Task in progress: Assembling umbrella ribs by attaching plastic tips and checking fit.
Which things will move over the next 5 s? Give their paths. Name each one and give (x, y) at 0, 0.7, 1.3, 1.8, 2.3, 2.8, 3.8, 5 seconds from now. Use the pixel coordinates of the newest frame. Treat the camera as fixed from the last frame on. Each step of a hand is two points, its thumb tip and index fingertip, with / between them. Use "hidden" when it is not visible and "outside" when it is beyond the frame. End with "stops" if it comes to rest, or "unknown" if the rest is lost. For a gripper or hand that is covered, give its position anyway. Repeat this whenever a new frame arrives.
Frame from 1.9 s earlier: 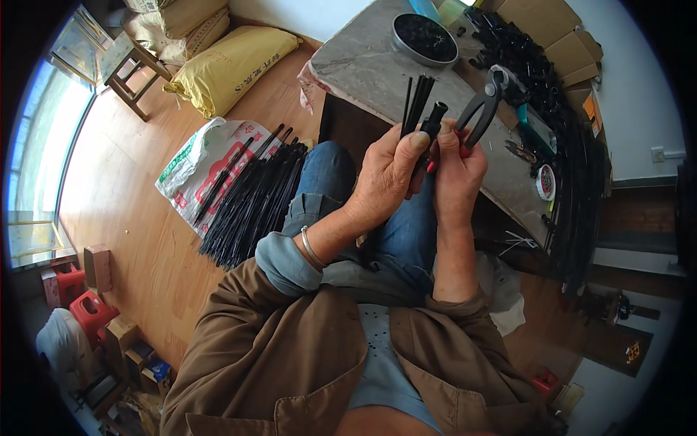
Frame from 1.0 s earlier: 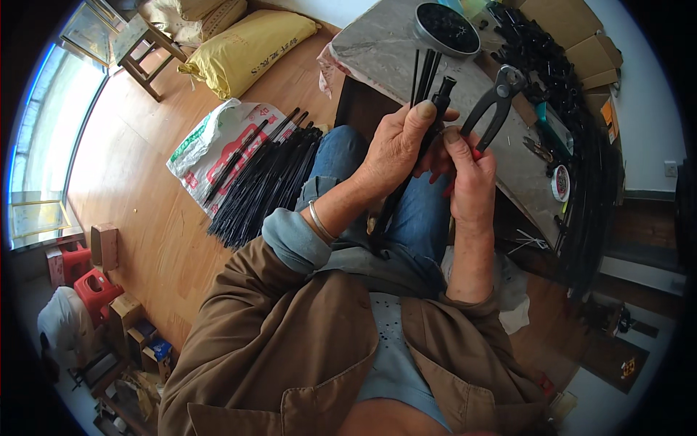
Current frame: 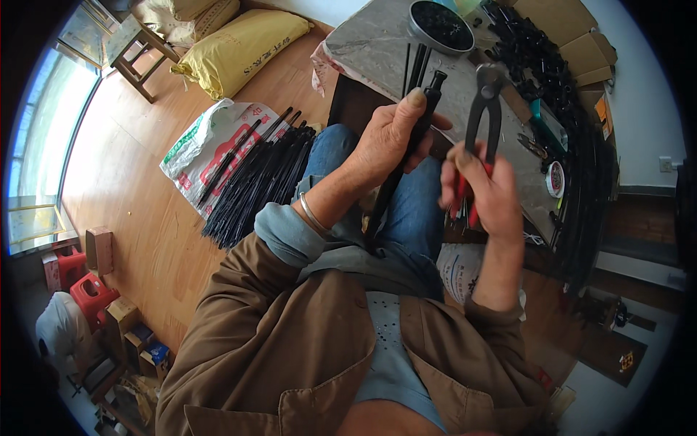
red-handled end-cutting pliers: (480, 142) (473, 207) (471, 204) (488, 214) (499, 137) (505, 135) stops
black umbrella rib and shaft assembly: (402, 161) (419, 168) (416, 162) (426, 169) (383, 141) outside (419, 174) (443, 182)
left hand: (418, 90)/(445, 130) (444, 98)/(456, 149) (436, 92)/(449, 142) (449, 102)/(457, 155) (413, 84)/(402, 97) unknown
right hand: (459, 153)/(449, 158) (468, 221)/(451, 223) (461, 210)/(453, 219) (477, 224)/(474, 236) (488, 141)/(506, 139) (387, 212)/(377, 188) (402, 174)/(411, 165) (441, 168)/(441, 163)

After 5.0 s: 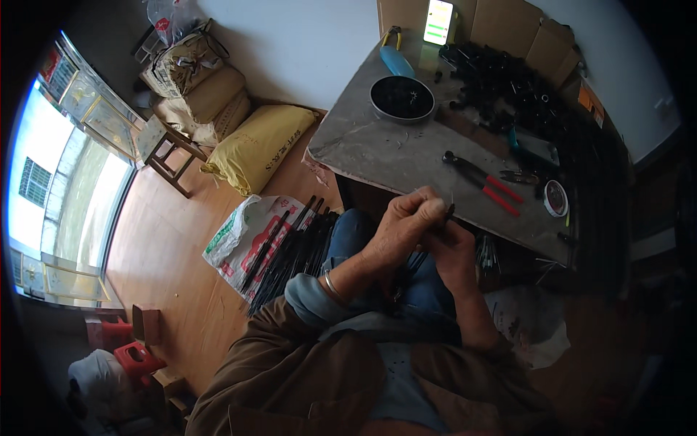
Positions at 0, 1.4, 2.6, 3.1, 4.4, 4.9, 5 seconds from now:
black umbrella rib and shaft assembly: (419, 245) (397, 222) (392, 225) (394, 224) (400, 218) (408, 220) (409, 220)
left hand: (434, 194)/(435, 216) (396, 164)/(410, 169) (389, 161)/(408, 167) (395, 158)/(409, 163) (410, 173)/(414, 155) (415, 178)/(419, 163) (416, 181)/(419, 167)
right hand: (420, 233)/(421, 228) (398, 209)/(397, 210) (393, 206)/(392, 207) (396, 206)/(394, 208) (414, 194)/(408, 197) stops

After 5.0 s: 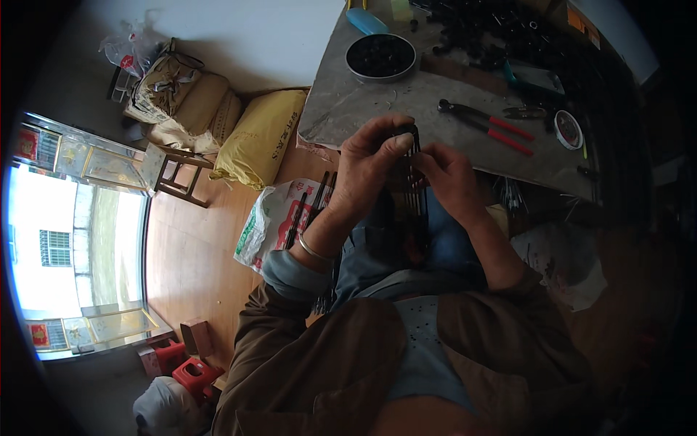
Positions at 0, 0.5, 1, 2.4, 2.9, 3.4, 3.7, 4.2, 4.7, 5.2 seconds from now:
red-handled end-cutting pliers: (486, 124) (486, 124) (486, 124) (486, 124) (486, 124) (486, 124) (488, 122) (464, 151) (456, 150) (441, 206)
black umbrella rib and shaft assembly: (413, 183) (414, 198) (414, 182) (394, 184) (401, 177) (383, 186) (390, 181) (392, 180) (387, 168) (378, 187)
left hand: (408, 142)/(410, 125) (406, 166)/(415, 142) (404, 127)/(406, 120) (377, 129)/(398, 146) (372, 131)/(401, 153) (350, 134)/(396, 155) (354, 125)/(403, 149) (361, 117)/(404, 141) (363, 109)/(399, 131) (341, 128)/(392, 153)
right hand: (415, 157)/(412, 160) (414, 177)/(414, 181) (413, 156)/(413, 162) (422, 153)/(418, 139) (408, 130)/(421, 132) (442, 122)/(445, 125) (486, 128)/(498, 125) (470, 160)/(477, 142) (464, 165)/(469, 153) (449, 216)/(442, 229)

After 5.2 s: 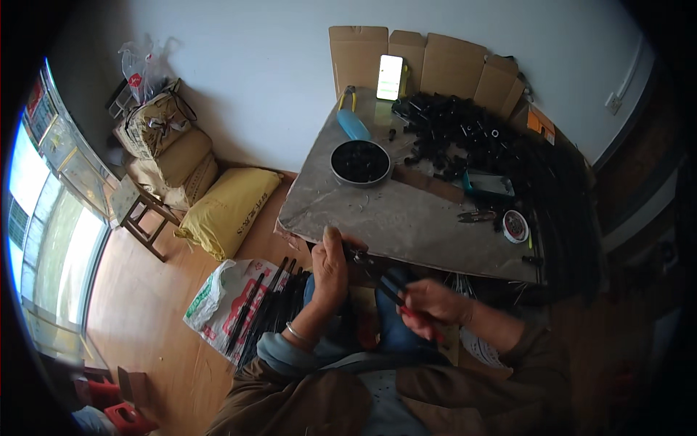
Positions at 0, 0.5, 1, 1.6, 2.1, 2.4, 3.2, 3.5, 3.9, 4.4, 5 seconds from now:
red-handled end-cutting pliers: (399, 296) (406, 297) (412, 299) (404, 296) (404, 296) (399, 299) (519, 212) (508, 210) (510, 208) (509, 206) (526, 198)
black umbrella rib and shaft assembly: (347, 278) (349, 284) (360, 280) (358, 275) (360, 275) (360, 277) (364, 279) (364, 280) (365, 281) (364, 281) (358, 285)
left hand: (324, 225)/(360, 251) (336, 235)/(362, 255) (346, 232)/(373, 257) (344, 227)/(374, 254) (346, 226)/(375, 255) (351, 228)/(376, 260) (344, 223)/(376, 254) unknown
right hand: (406, 304)/(399, 315) (426, 313)/(418, 315) (429, 316)/(423, 322) (402, 298)/(396, 316) (403, 296)/(398, 317) (398, 298)/(405, 326) (516, 216)/(520, 211) (508, 215)/(514, 213) (509, 215)/(515, 214) (509, 213)/(514, 212) (520, 204)/(523, 203)

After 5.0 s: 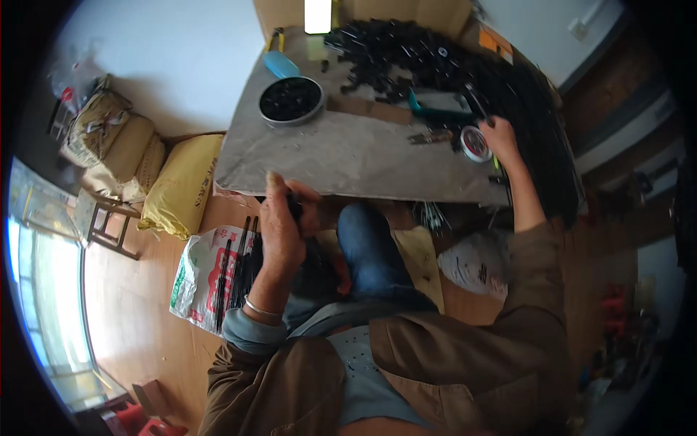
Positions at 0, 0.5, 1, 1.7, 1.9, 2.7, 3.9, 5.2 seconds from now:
red-handled end-cutting pliers: (487, 117) (473, 129) (484, 124) (332, 169) (332, 169) (338, 171) (335, 174) (365, 221)
black umbrella rib and shaft assembly: (302, 231) (321, 224) (312, 224) (258, 242) (257, 244) (264, 247) stops
left hand: (269, 174)/(311, 199) (272, 175)/(313, 200) (275, 180)/(322, 195) (268, 197)/(288, 179) (266, 197)/(289, 175) (276, 197)/(295, 176) (273, 198)/(296, 178) (266, 180)/(311, 202)
right hand: (480, 124)/(484, 123) (472, 135)/(479, 134) (468, 118)/(467, 126) (292, 179)/(294, 194) (292, 179)/(295, 193) (300, 179)/(303, 196) (297, 183)/(300, 199) (342, 242)/(346, 238)

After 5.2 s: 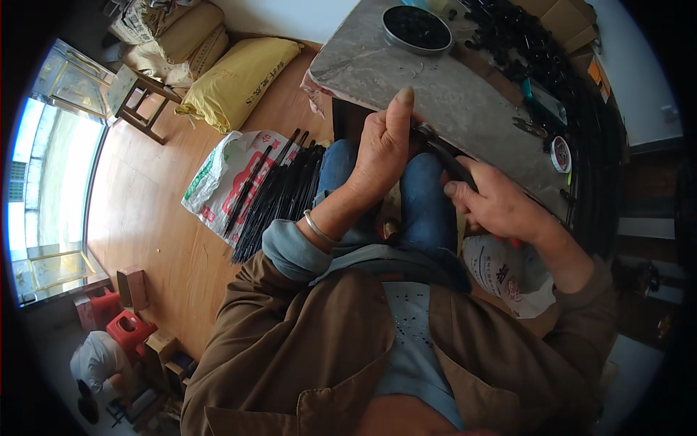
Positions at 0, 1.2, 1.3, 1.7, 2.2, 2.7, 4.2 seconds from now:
red-handled end-cutting pliers: (462, 175) (495, 124) (504, 126) (486, 127) (495, 134) stops
black umbrella rib and shaft assembly: (403, 161) (206, 147) (253, 137) (282, 161) (289, 163) stops
bunch of loose black umbrella ribs: hidden hidden hidden hidden (594, 174) (604, 164) (620, 159)
left hand: (401, 88)/(428, 132) (152, 44)/(169, 38) (235, 95)/(234, 91) (293, 161)/(281, 153) (285, 163)/(267, 165) (283, 140)/(274, 139) (288, 162)/(289, 166)
right hand: (448, 187)/(448, 184) (479, 125)/(496, 114) (487, 124)/(501, 113) (499, 134)/(507, 123) (590, 175)/(597, 180) (599, 168)/(601, 176) (622, 131)/(620, 135)

